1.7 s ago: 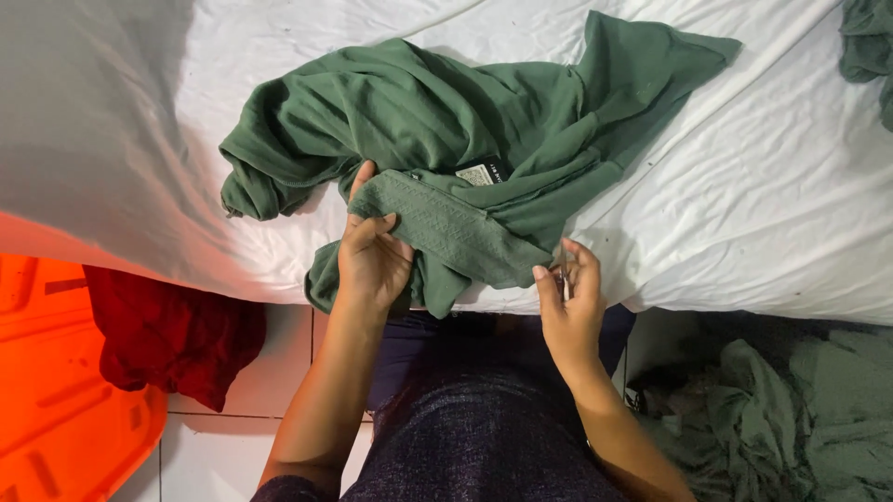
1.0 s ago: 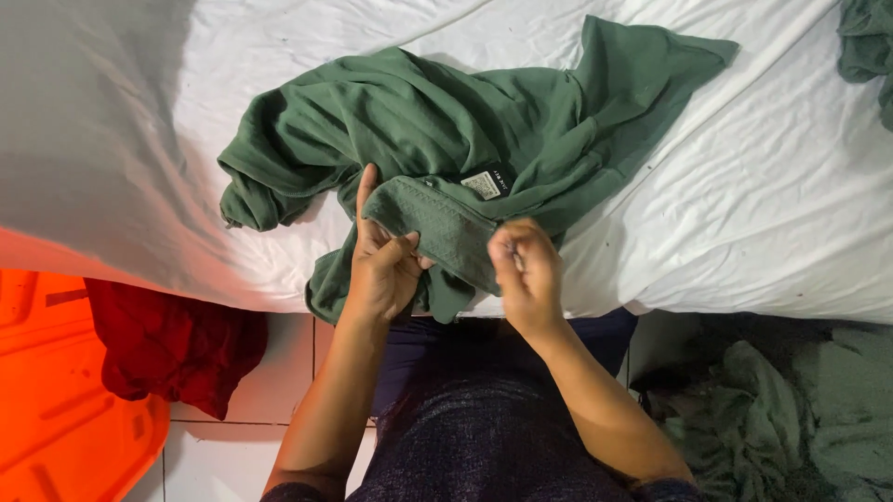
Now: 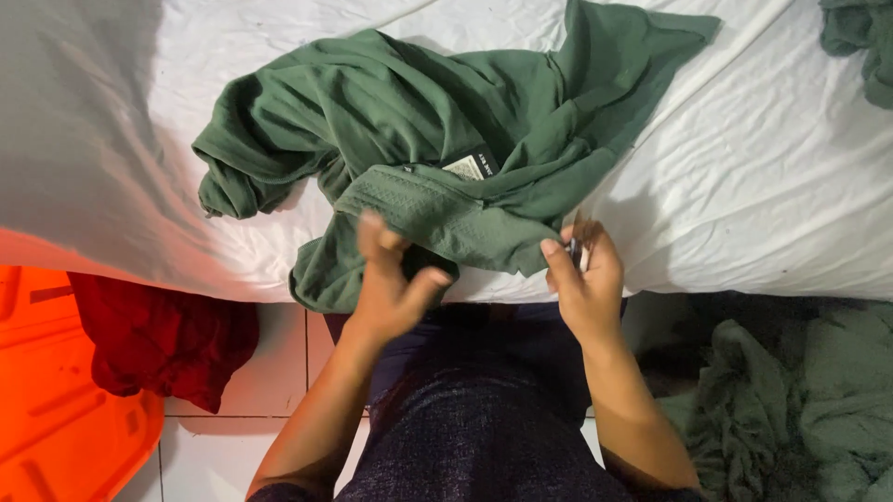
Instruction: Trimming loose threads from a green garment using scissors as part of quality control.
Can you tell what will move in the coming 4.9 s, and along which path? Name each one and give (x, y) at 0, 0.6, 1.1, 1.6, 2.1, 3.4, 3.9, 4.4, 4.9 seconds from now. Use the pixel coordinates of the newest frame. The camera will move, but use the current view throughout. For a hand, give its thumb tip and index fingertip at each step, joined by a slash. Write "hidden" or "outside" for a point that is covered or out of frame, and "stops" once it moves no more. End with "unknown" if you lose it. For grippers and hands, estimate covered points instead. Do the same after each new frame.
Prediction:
green garment: (435, 132) (430, 135) (425, 134) (421, 133) (424, 137) (416, 135) (427, 136) stops
thread snips: (576, 243) (568, 220) (537, 207) (558, 211) (526, 240) (517, 268) (480, 280) (474, 263) (471, 259)
left hand: (448, 278)/(386, 226) (459, 209)/(446, 195) (446, 191)/(437, 187) (426, 183)/(427, 173) (441, 214)/(402, 175) (471, 231)/(471, 230) (459, 234)/(463, 236) (462, 235)/(466, 242) (462, 235)/(466, 246)
right hand: (548, 242)/(559, 241) (531, 221)/(537, 207) (511, 213)/(513, 210) (532, 211)/(524, 215) (503, 238)/(498, 249) (530, 261)/(492, 260) (491, 269)/(457, 284) (485, 253)/(454, 269) (481, 255)/(459, 275)

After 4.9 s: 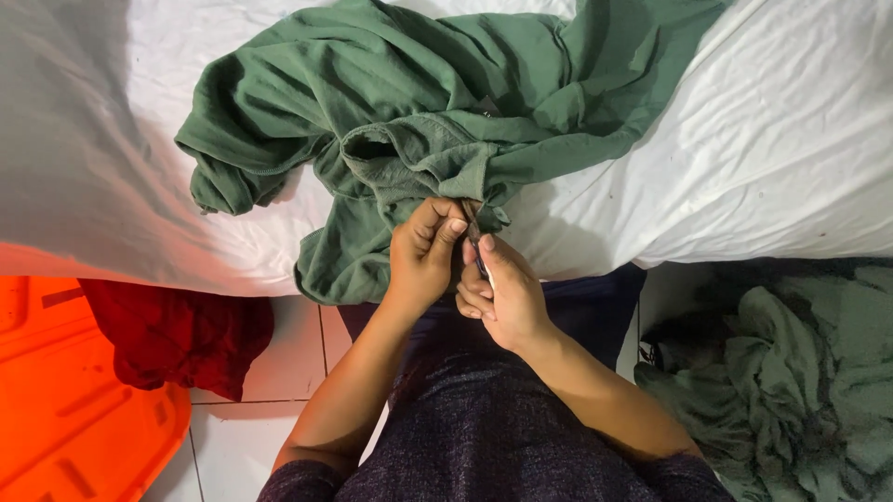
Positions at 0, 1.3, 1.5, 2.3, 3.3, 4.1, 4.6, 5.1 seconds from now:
thread snips: (476, 240) (542, 192) (560, 191) (539, 171) (546, 196) (557, 205) (558, 202) (583, 193)
left hand: (464, 216)/(470, 227) (480, 226)/(451, 204) (485, 204)/(478, 195) (455, 176)/(463, 207) (450, 181)/(464, 152) (465, 200)/(468, 203) (489, 238)/(475, 187) (448, 192)/(450, 190)
right hand: (487, 235)/(464, 257) (513, 210)/(515, 200) (516, 211)/(520, 201) (499, 184)/(509, 177) (505, 212)/(517, 198) (513, 209)/(523, 191) (515, 208)/(521, 194) (542, 194)/(545, 186)

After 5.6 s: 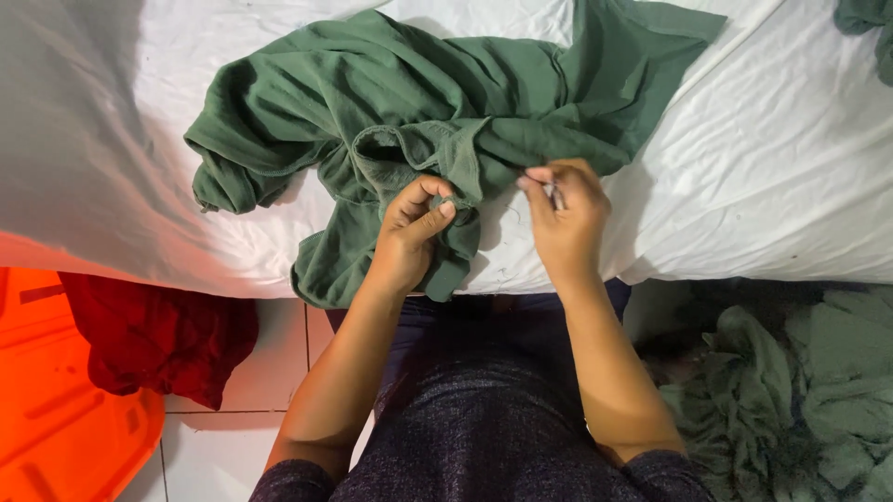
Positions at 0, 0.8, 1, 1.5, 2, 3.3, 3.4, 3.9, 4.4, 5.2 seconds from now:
thread snips: (555, 192) (549, 202) (577, 189) (603, 203) (578, 201) (499, 262) (498, 259) (492, 231) (561, 237) (568, 206)
left hand: (450, 204)/(450, 200) (486, 240)/(487, 187) (471, 233)/(467, 179) (433, 256)/(437, 183) (506, 223)/(509, 223) (484, 211)/(487, 225) (484, 211)/(485, 226) (484, 213)/(483, 231) (488, 240)/(485, 258) (505, 224)/(493, 183)
right hand: (525, 173)/(533, 177) (515, 211)/(529, 198) (537, 198)/(545, 200) (562, 211)/(573, 221) (538, 214)/(548, 226) (513, 266)/(481, 276) (512, 259)/(480, 271) (502, 245)/(480, 266) (556, 244)/(539, 240) (530, 210)/(532, 211)

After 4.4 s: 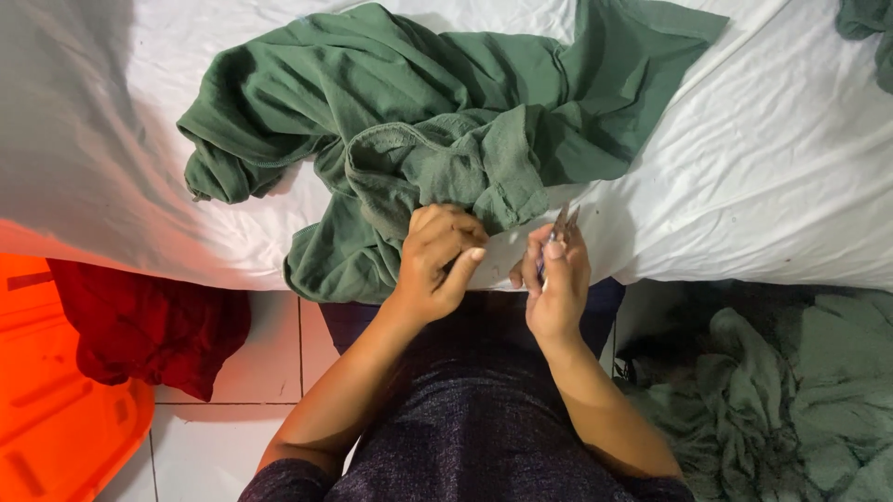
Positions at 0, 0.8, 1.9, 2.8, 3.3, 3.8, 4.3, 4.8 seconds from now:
green garment: (427, 110) (426, 110) (426, 121) (421, 125) (423, 129) stops
thread snips: (557, 237) (564, 206) (542, 247) (533, 241) (546, 212) (530, 202) (521, 252) (493, 265)
left hand: (484, 239)/(480, 257) (501, 222)/(490, 181) (492, 212)/(480, 194) (481, 228)/(460, 189) (479, 226)/(478, 223) (472, 228)/(468, 222) (468, 225)/(475, 227) (472, 228)/(478, 230)
right hand: (552, 244)/(534, 239) (526, 209)/(528, 210) (533, 229)/(526, 239) (511, 212)/(515, 217) (510, 217)/(513, 230) (483, 205)/(499, 212) (532, 247)/(494, 243) (503, 260)/(483, 292)

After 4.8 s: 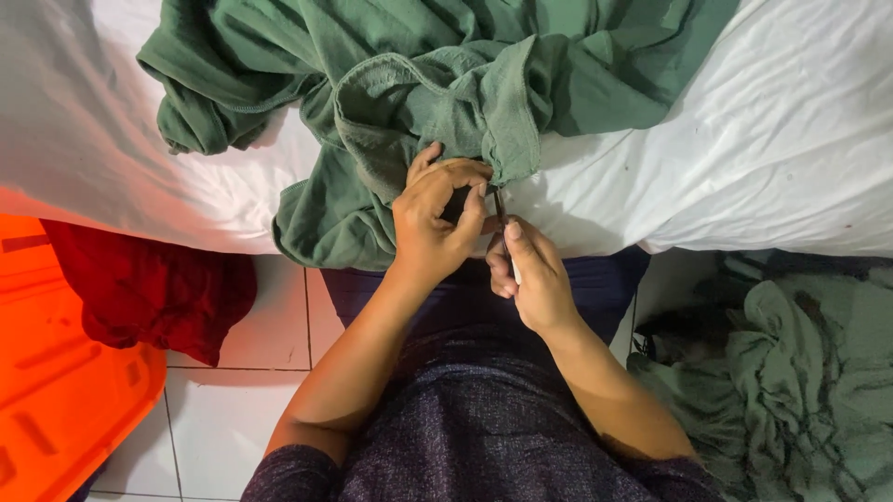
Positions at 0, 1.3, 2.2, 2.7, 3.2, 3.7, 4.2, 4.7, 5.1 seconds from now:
thread snips: (504, 227) (495, 204) (535, 227) (510, 215) (507, 205) (497, 193) (494, 191) (501, 193) (577, 197)
left hand: (479, 183)/(486, 185) (480, 187)/(487, 185) (506, 183)/(505, 188) (501, 182)/(499, 191) (495, 184)/(495, 191) (491, 185)/(490, 194) (484, 184)/(487, 194) (481, 184)/(489, 196) (484, 207)/(486, 222)
right hand: (515, 221)/(492, 259) (504, 204)/(493, 239) (548, 229)/(517, 232) (521, 222)/(494, 243) (516, 211)/(497, 235) (508, 208)/(496, 226) (504, 206)/(495, 228) (513, 205)/(493, 231) (552, 207)/(543, 208)

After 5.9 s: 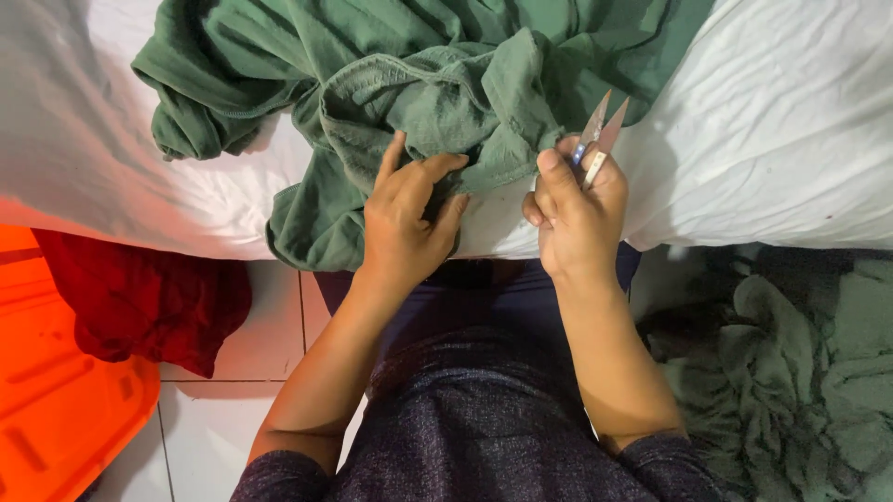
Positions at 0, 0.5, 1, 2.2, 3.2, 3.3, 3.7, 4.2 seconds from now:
green garment: (413, 67) (407, 65) (410, 75) (418, 72) (424, 75) (416, 77) (417, 93) (405, 93)
thread snips: (594, 141) (605, 156) (555, 145) (595, 181) (587, 187) (610, 170) (613, 130) (599, 130)
left hand: (459, 190)/(462, 158) (462, 168)/(467, 170) (427, 162)/(431, 162) (476, 211)/(477, 174) (493, 233)/(486, 249) (478, 226)/(457, 220) (402, 155)/(395, 162) (416, 155)/(395, 162)
right hand: (547, 149)/(553, 156) (553, 161)/(562, 156) (517, 149)/(524, 147) (549, 186)/(560, 173) (534, 194)/(565, 194) (555, 178)/(586, 175) (576, 151)/(560, 139) (553, 129)/(582, 95)

